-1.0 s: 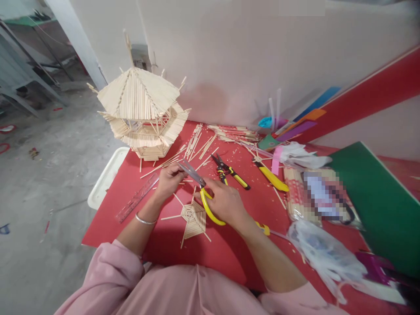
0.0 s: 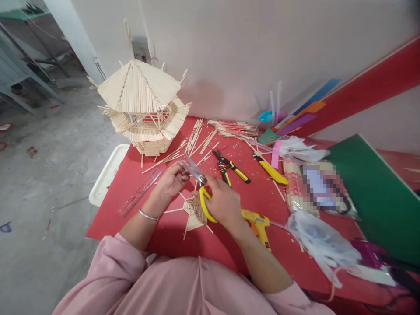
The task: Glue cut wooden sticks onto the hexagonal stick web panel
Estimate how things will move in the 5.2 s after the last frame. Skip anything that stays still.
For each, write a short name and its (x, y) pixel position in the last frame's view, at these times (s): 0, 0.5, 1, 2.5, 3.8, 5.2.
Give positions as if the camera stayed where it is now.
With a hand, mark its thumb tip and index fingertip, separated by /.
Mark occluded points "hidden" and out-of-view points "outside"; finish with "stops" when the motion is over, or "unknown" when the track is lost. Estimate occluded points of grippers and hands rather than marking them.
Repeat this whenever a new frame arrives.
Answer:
scissors with yellow and red handles: (204, 183) (280, 200) stops
yellow hot glue gun: (257, 223) (257, 223) (257, 223) (263, 224) (202, 195) (205, 194)
short cut wooden stick: (187, 171) (191, 187) hidden hidden hidden hidden
left hand: (189, 162)/(183, 166) (190, 189)/(189, 192) (184, 195)/(185, 198) stops
right hand: (198, 188)/(203, 174) (273, 203)/(285, 195) (241, 213)/(240, 200) (254, 235)/(259, 224) (214, 203)/(220, 196) (218, 202)/(221, 195)

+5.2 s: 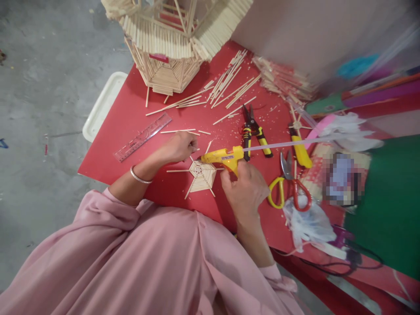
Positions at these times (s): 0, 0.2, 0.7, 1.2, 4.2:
yellow hot glue gun: (228, 158) (232, 159) (234, 161) (267, 198) (254, 200)
right hand: (228, 168)/(233, 161) (232, 168)/(239, 163) (232, 169)/(240, 162) (256, 206)/(255, 206) (203, 188)/(196, 182)

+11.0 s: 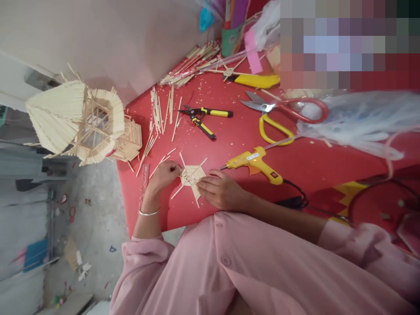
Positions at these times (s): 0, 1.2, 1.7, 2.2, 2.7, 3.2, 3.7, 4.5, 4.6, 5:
yellow hot glue gun: (255, 162) (255, 162) (255, 162) (255, 162) (255, 162) (255, 162) (255, 162) (266, 154) (262, 154) (254, 160)
left hand: (180, 170)/(181, 174) (180, 169)/(181, 174) (181, 170)/(181, 175) (180, 170)/(182, 175) (181, 170)/(181, 175) (177, 179)/(176, 182) (176, 186)/(176, 188) (182, 181)/(183, 182) (181, 178)/(182, 180) (168, 159)/(170, 159)

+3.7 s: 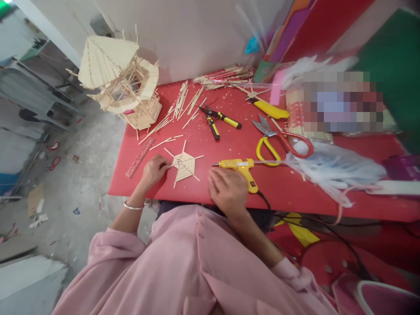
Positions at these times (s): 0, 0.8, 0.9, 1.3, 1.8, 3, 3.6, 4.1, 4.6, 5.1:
yellow hot glue gun: (241, 168) (254, 166) (251, 164) (243, 161) stops
hexagonal stick web panel: (184, 165) (184, 165) (184, 165) (184, 165) (192, 172) stops
short cut wooden stick: (171, 140) (171, 140) (171, 140) (176, 142) (189, 153) (185, 153) (184, 143) stops
short cut wooden stick: (178, 136) (178, 136) (178, 136) (178, 136) (178, 136) (178, 136) (178, 136) (179, 139) (178, 145) (180, 158)
left hand: (169, 165)/(168, 167) (176, 163)/(176, 165) (176, 160)/(177, 162) (173, 141)/(174, 143) (185, 152)/(188, 156) (185, 154)/(184, 156) (168, 142)/(170, 142) (172, 140)/(174, 141) (179, 147)/(181, 148) (182, 159)/(181, 163)
right hand: (213, 180)/(209, 171) (255, 176)/(262, 171) (253, 172)/(262, 167) (213, 177)/(211, 171) (212, 178)/(208, 173) (191, 157)/(194, 159) (187, 144)/(194, 146) (185, 138)/(187, 139) (187, 140)/(184, 140) (205, 174)/(202, 174)

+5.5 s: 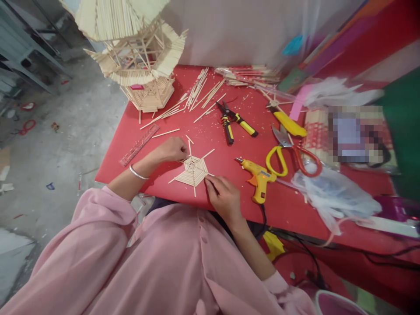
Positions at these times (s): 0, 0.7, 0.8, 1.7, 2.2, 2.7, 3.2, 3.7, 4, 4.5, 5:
black and yellow cutting pliers: (231, 120) (231, 120) (231, 120) (231, 120) (231, 120) (231, 120) (231, 120) (229, 119) (248, 117) (213, 185) (196, 186)
long thin wooden stick: (205, 112) (205, 112) (205, 112) (205, 112) (205, 112) (205, 112) (205, 112) (210, 104) (189, 106) (188, 134) (184, 154)
left hand: (183, 157)/(183, 161) (181, 157)/(182, 161) (182, 157)/(183, 161) (178, 153)/(180, 155) (165, 147)/(166, 149) (167, 139)/(168, 142) (193, 121)/(193, 122) (196, 113)/(197, 111) (181, 111)/(179, 119) (170, 141)/(174, 147) (177, 153)/(181, 156)
right hand: (208, 182)/(202, 178) (207, 183)/(201, 180) (208, 183)/(201, 179) (207, 182)/(203, 179) (192, 188)/(199, 180) (217, 182)/(217, 175) (238, 156)/(246, 146) (226, 136)/(241, 123) (241, 133)/(246, 128) (210, 196)/(210, 186) (211, 192)/(209, 184)

